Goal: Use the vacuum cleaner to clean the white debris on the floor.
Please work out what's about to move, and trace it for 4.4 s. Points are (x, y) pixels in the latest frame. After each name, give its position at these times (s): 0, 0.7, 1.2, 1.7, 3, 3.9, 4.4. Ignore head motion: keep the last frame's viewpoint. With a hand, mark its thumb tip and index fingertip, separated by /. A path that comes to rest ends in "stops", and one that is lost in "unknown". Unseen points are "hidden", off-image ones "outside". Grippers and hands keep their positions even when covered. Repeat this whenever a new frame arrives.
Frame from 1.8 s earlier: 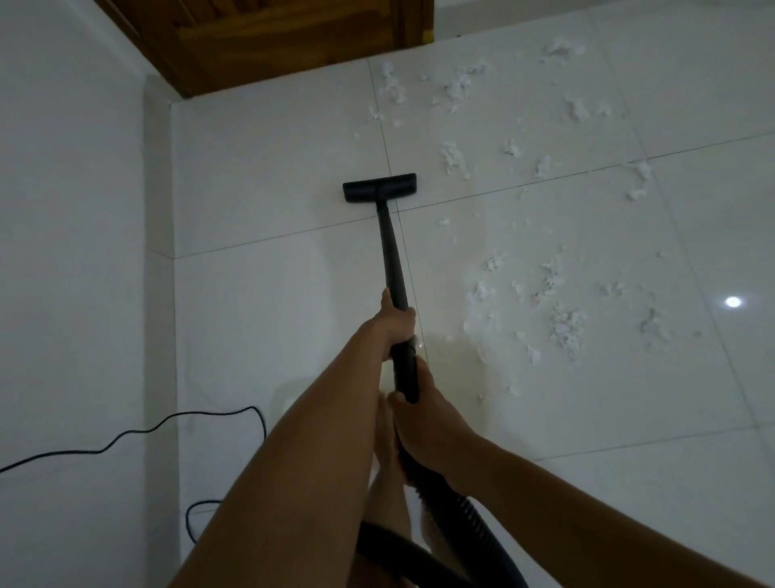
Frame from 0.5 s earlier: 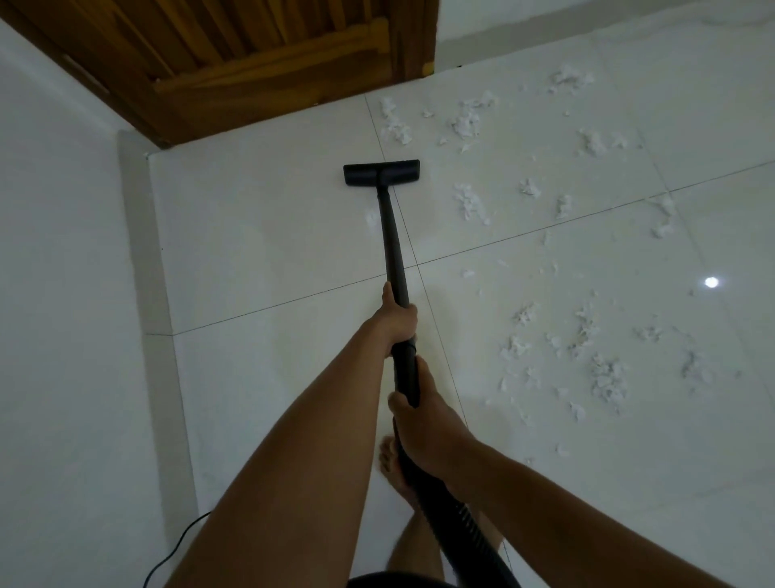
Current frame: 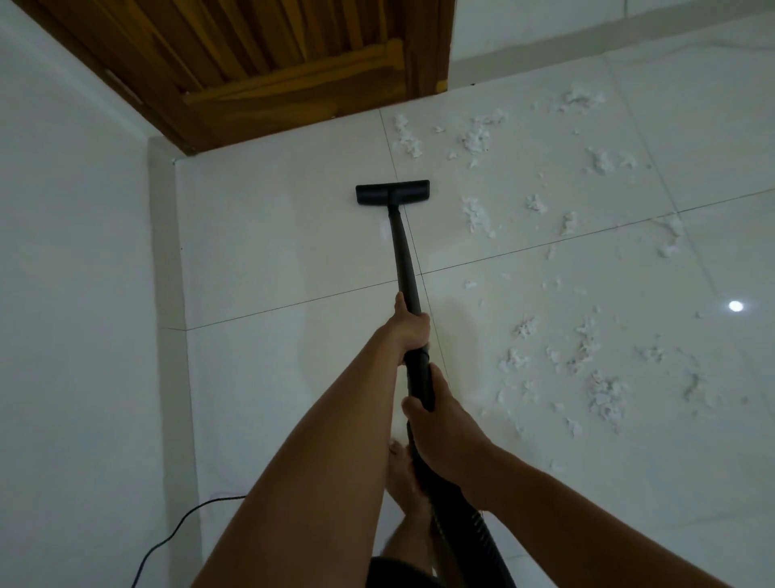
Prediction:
black vacuum wand with floor head and hose: (408, 287) (414, 244) (405, 220) (403, 189) (405, 143) (400, 133) (387, 114)
left hand: (424, 318)/(398, 293) (426, 276)/(402, 256) (420, 255)/(397, 235) (417, 229)/(395, 210) (420, 184)/(398, 168) (415, 174)/(394, 161) (405, 155)/(383, 145)
right hand: (408, 398)/(419, 356) (415, 340)/(426, 303) (403, 310)/(414, 277) (402, 271)/(412, 242) (405, 216)/(413, 193) (398, 197)/(401, 179) (389, 169)/(394, 154)

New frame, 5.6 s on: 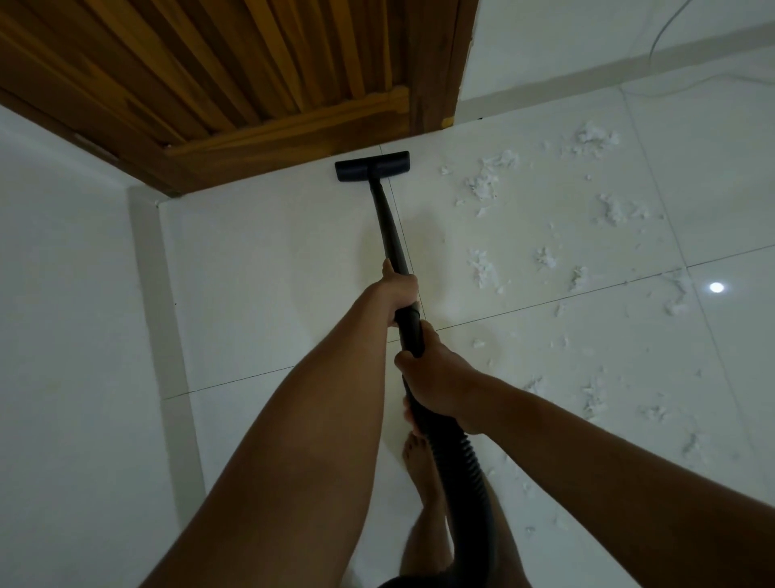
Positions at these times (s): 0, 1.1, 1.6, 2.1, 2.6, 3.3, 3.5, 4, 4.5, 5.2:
black vacuum wand with floor head and hose: (396, 255) (417, 353) (473, 491) (478, 550) outside outside outside outside outside outside
left hand: (412, 285)/(385, 260) (431, 375)/(404, 343) (482, 494)/(449, 458) (486, 553)/(454, 518) outside/(446, 565) outside outside outside outside outside
right hand: (401, 358)/(406, 319) (435, 481)/(435, 428) outside/(500, 587) outside outside outside outside outside outside outside

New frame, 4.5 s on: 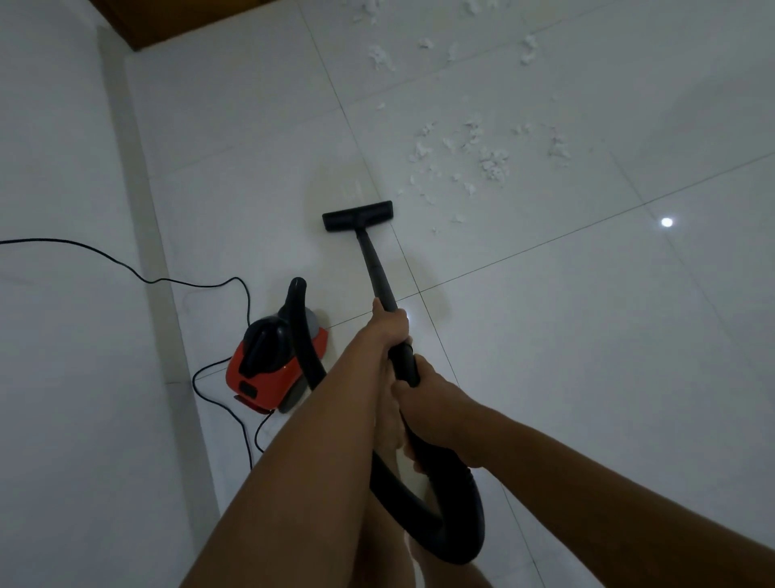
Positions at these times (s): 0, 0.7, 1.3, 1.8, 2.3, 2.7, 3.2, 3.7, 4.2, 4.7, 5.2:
black vacuum wand with floor head and hose: (384, 291) (423, 339) (451, 348) (447, 340) (436, 327) (436, 321) (433, 303) (423, 274) (415, 226) (426, 212) (464, 237)
red and black vacuum canister: (274, 358) (279, 368) (283, 366) (283, 366) (283, 366) (283, 366) (283, 366) (283, 366) (283, 366) (286, 357) (300, 354)
left hand: (401, 318)/(378, 298) (440, 368)/(417, 344) (461, 383)/(440, 351) (458, 373)/(431, 346) (447, 361)/(423, 336) (448, 352)/(423, 327) (446, 337)/(423, 313) (435, 309)/(413, 288) (427, 264)/(406, 247) (439, 248)/(415, 231) (482, 274)/(451, 260)
right hand: (386, 384)/(395, 363) (442, 446)/(443, 433) (467, 468)/(466, 447) (455, 459)/(462, 430) (440, 446)/(458, 411) (442, 429)/(455, 399) (437, 411)/(446, 385) (426, 374)/(437, 350) (420, 316)/(435, 292) (438, 296)/(449, 275) (501, 330)/(499, 303)

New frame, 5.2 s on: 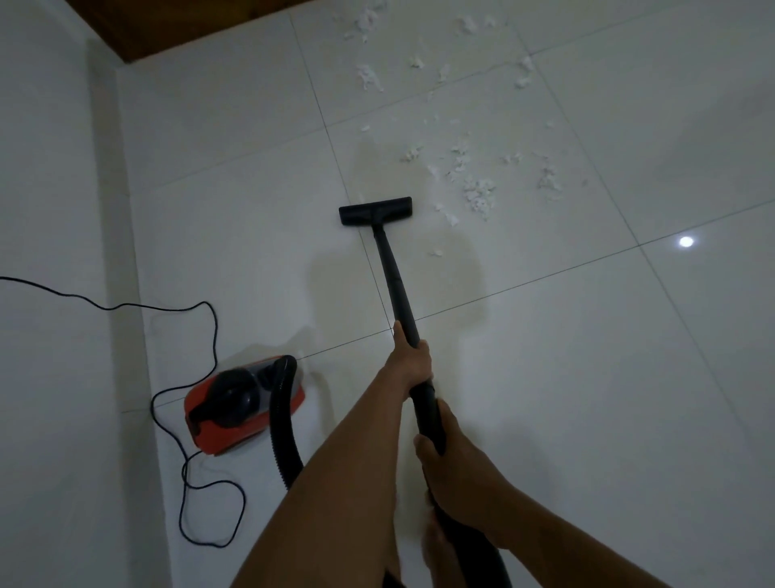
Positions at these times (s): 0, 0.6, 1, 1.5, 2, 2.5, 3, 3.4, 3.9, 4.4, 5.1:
black vacuum wand with floor head and hose: (401, 304) (402, 292) (383, 259) (359, 193) (353, 139) (353, 100) (358, 70) (357, 45) (344, 16) outside outside
red and black vacuum canister: (241, 404) (242, 398) (242, 398) (229, 354) (217, 302) (216, 242) (232, 172) (237, 128) hidden hidden hidden
left hand: (424, 343)/(396, 321) (423, 323)/(395, 303) (405, 293)/(381, 277) (381, 232)/(360, 219) (375, 179)/(355, 168) (375, 143)/(355, 135) (379, 110)/(358, 106) (377, 87)/(357, 85) (365, 57)/(346, 57) (356, 30)/(339, 31) (345, 12)/(331, 16)
right hand: (417, 429)/(427, 389) (420, 406)/(427, 367) (392, 366)/(403, 330) (358, 275)/(377, 251) (352, 206)/(368, 189) (349, 157)/(362, 145) (365, 119)/(377, 109) (359, 76)/(373, 78) (347, 49)/(359, 44) (335, 13)/(344, 14) outside

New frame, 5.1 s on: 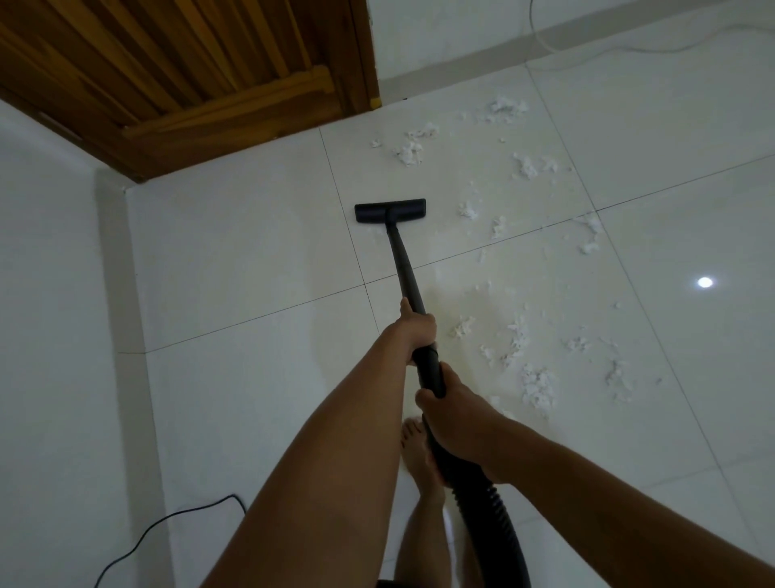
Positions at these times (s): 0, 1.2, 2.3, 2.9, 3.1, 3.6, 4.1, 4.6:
black vacuum wand with floor head and hose: (409, 289) (400, 217) (396, 189) (401, 203) (410, 215) (412, 204) (403, 156) (395, 125)
left hand: (428, 323)/(405, 299) (417, 251)/(395, 235) (413, 222)/(392, 208) (419, 239)/(397, 224) (430, 253)/(406, 237) (430, 240)/(405, 225) (421, 195)/(397, 185) (412, 166)/(391, 159)
right hand: (421, 393)/(423, 362) (405, 304)/(407, 280) (399, 265)/(403, 247) (409, 288)/(409, 269) (421, 302)/(424, 280) (421, 286)/(423, 264) (407, 223)/(412, 208) (395, 183)/(402, 170)

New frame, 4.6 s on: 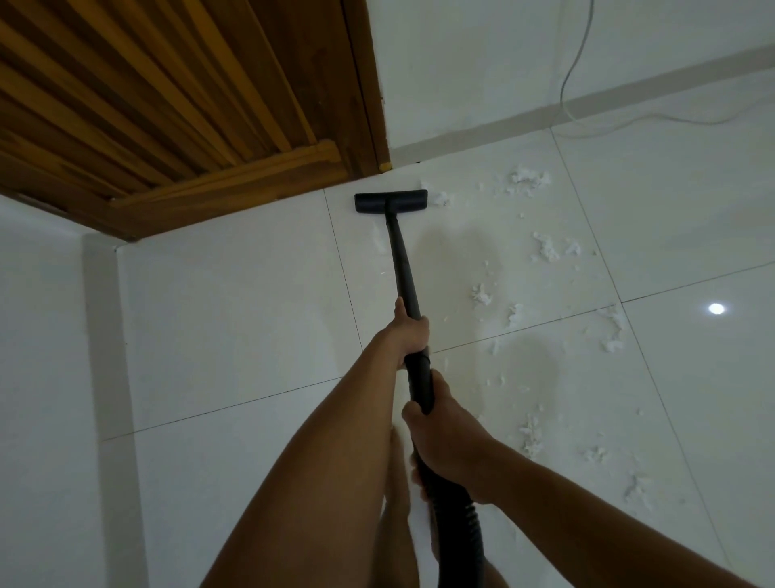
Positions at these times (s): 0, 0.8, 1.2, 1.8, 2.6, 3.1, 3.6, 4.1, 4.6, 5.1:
black vacuum wand with floor head and hose: (407, 289) (392, 289) (362, 283) (361, 278) (424, 469) outside outside outside outside outside
left hand: (424, 322)/(400, 298) (412, 324)/(388, 298) (383, 319)/(363, 292) (382, 311)/(362, 285) (441, 490)/(413, 446) outside/(430, 562) outside outside outside outside
right hand: (406, 407)/(414, 368) (391, 407)/(404, 373) (350, 394)/(363, 363) (355, 385)/(365, 355) outside/(448, 566) outside outside outside outside outside

